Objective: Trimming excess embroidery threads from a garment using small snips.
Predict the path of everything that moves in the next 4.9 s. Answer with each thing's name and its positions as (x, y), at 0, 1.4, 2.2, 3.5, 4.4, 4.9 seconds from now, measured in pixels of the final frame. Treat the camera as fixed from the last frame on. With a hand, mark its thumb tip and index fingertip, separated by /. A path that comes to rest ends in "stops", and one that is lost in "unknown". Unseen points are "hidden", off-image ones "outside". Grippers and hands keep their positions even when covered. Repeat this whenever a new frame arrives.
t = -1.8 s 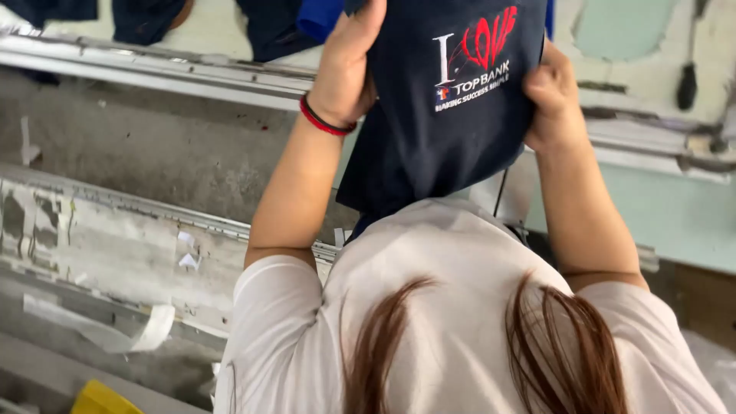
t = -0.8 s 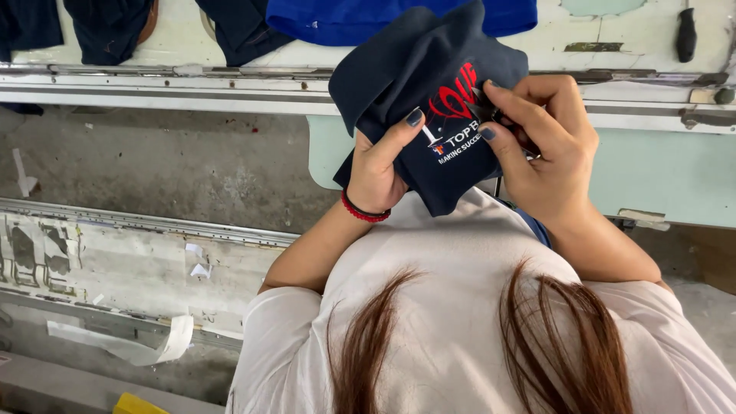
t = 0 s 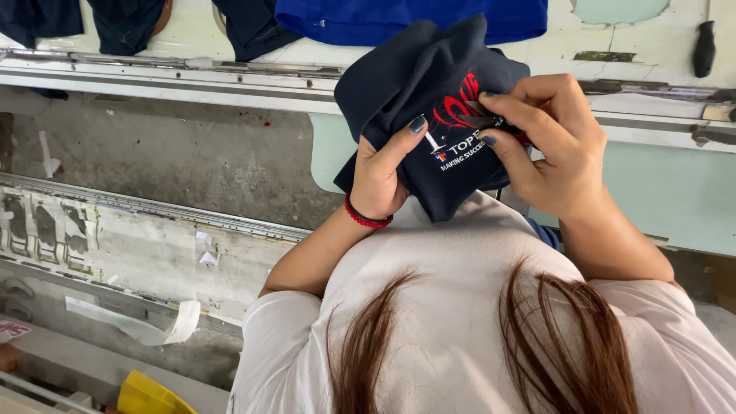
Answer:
small red-handled thread snips: (499, 122) (485, 118) (491, 115) (468, 121) (556, 77) (513, 100)
right hand: (491, 125)/(491, 97) (485, 118)/(484, 92) (486, 116)/(489, 85) (483, 115)/(466, 106) (544, 76)/(552, 69) (486, 86)/(485, 92)

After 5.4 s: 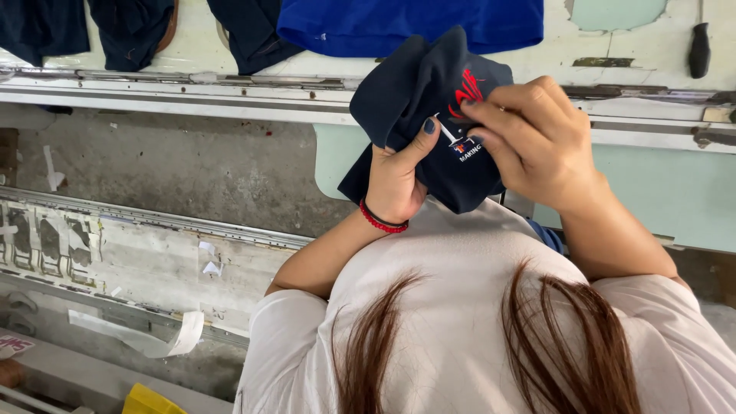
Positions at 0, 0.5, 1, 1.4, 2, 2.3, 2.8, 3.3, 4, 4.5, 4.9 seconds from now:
small red-handled thread snips: (478, 124) (484, 131) (499, 123) (497, 120) (501, 114) (512, 116) (508, 123) (484, 139) (497, 131) (506, 129) (485, 137)
left hand: (433, 125)/(428, 94) (430, 122)/(424, 91) (429, 126)/(419, 94) (431, 126)/(422, 94) (428, 123)/(418, 93) (428, 122)/(416, 93) (429, 124)/(421, 93) (422, 114)/(425, 87) (419, 114)/(421, 89) (424, 108)/(422, 90) (426, 109)/(422, 90)
right hand: (483, 122)/(468, 105) (486, 133)/(477, 114) (494, 124)/(491, 104) (492, 123)/(487, 103) (484, 119)/(492, 94) (495, 120)/(502, 98) (493, 124)/(496, 104) (491, 139)/(484, 131) (492, 128)/(496, 111) (498, 124)/(495, 111) (483, 133)/(481, 126)

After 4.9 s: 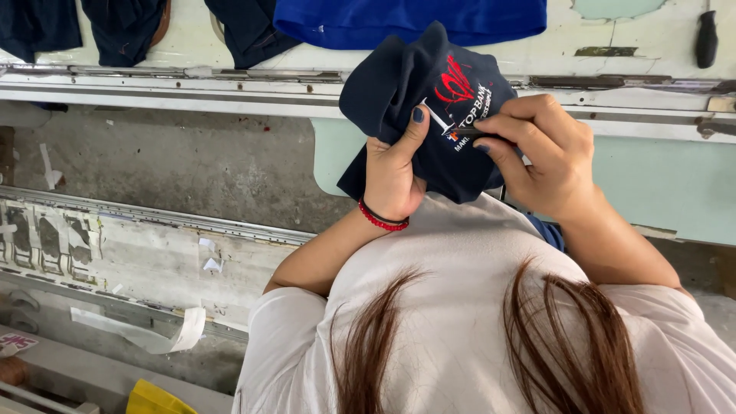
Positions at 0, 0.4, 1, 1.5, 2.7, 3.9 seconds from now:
small red-handled thread snips: (483, 133) (489, 133) (500, 137) (494, 138) (474, 154) (493, 137)
left hand: (423, 105)/(418, 86) (426, 112)/(424, 84) (427, 110)/(422, 82) (435, 117)/(434, 87) (426, 112)/(424, 85) (425, 108)/(424, 82)
right hand: (481, 129)/(479, 122) (486, 128)/(486, 121) (491, 138)/(491, 122) (484, 135)/(485, 127) (459, 159)/(462, 137) (476, 137)/(480, 120)

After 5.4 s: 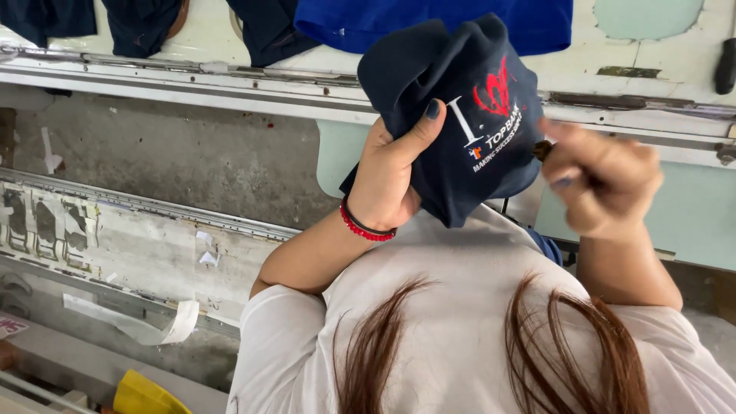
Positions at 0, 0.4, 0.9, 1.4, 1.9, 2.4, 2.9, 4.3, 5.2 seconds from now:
navy garment with embroidered logo: (451, 115) (452, 106) (453, 116) (456, 116) (458, 115) (468, 119) stops
small red-handled thread snips: (550, 153) (542, 138) (532, 119) (530, 119) (530, 119) (519, 128) stops
left hand: (441, 105)/(453, 87) (473, 140)/(463, 90) (461, 140)/(450, 96) (466, 141)/(455, 95) (467, 142)/(450, 94) (472, 150)/(465, 109) (473, 147)/(462, 93) (475, 147)/(462, 98) (472, 151)/(461, 106)
right hand: (567, 158)/(546, 128) (482, 138)/(478, 89) (546, 110)/(493, 103) (490, 127)/(480, 109) (485, 129)/(482, 109) (496, 148)/(497, 124) (506, 136)/(498, 115) (497, 130)/(500, 118) (497, 146)/(496, 122)

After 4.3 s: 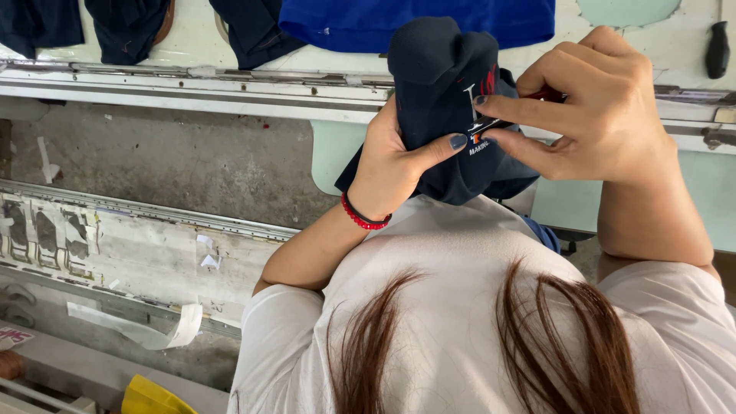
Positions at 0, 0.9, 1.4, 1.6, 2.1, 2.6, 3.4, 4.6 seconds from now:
navy garment with embroidered logo: (454, 110) (454, 112) (454, 113) (454, 114) (454, 112) (456, 114) (457, 113) (436, 113)
small red-handled thread snips: (508, 117) (507, 119) (505, 121) (504, 121) (503, 120) (489, 132) (495, 132) (499, 130)
left hand: (463, 138)/(448, 89) (460, 142)/(448, 97) (462, 141)/(450, 89) (461, 141)/(450, 92) (461, 139)/(446, 86) (457, 139)/(448, 85) (459, 134)/(449, 84) (433, 71)/(418, 40)
right hand: (484, 120)/(486, 107) (485, 136)/(483, 112) (492, 124)/(485, 109) (492, 125)/(484, 110) (480, 131)/(487, 103) (480, 136)/(505, 123) (480, 135)/(492, 116) (454, 137)/(447, 112)

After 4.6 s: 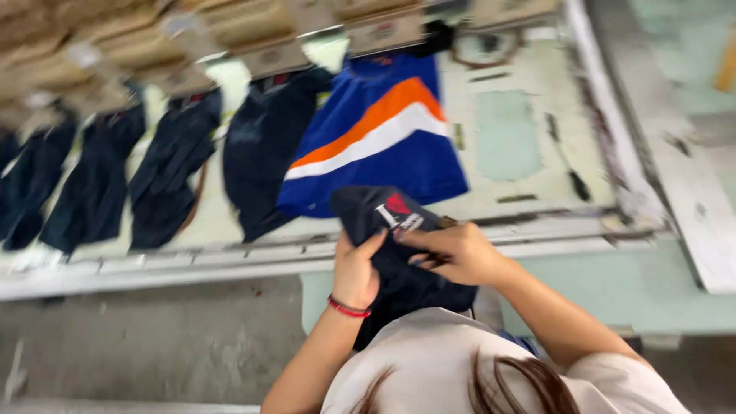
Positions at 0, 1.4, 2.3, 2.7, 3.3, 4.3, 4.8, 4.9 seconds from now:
navy garment with embroidered logo: (398, 253) (422, 248) (421, 235) (415, 226) (406, 227) (399, 242) stops
small red-handled thread snips: (439, 255) outside (452, 283) (474, 294) hidden (453, 265) (451, 265) (464, 258)
left hand: (389, 225)/(375, 207) (411, 231)/(406, 208) (407, 223)/(409, 205) (390, 212)/(395, 201) (373, 217)/(383, 203) (406, 268)/(386, 232) (405, 269)/(388, 239) (403, 272)/(387, 242)
right hand: (409, 265)/(400, 248) outside (443, 285)/(413, 259) (452, 294)/(428, 273) (411, 301)/(391, 286) (448, 264)/(438, 246) (447, 261)/(440, 257) (456, 255)/(449, 248)

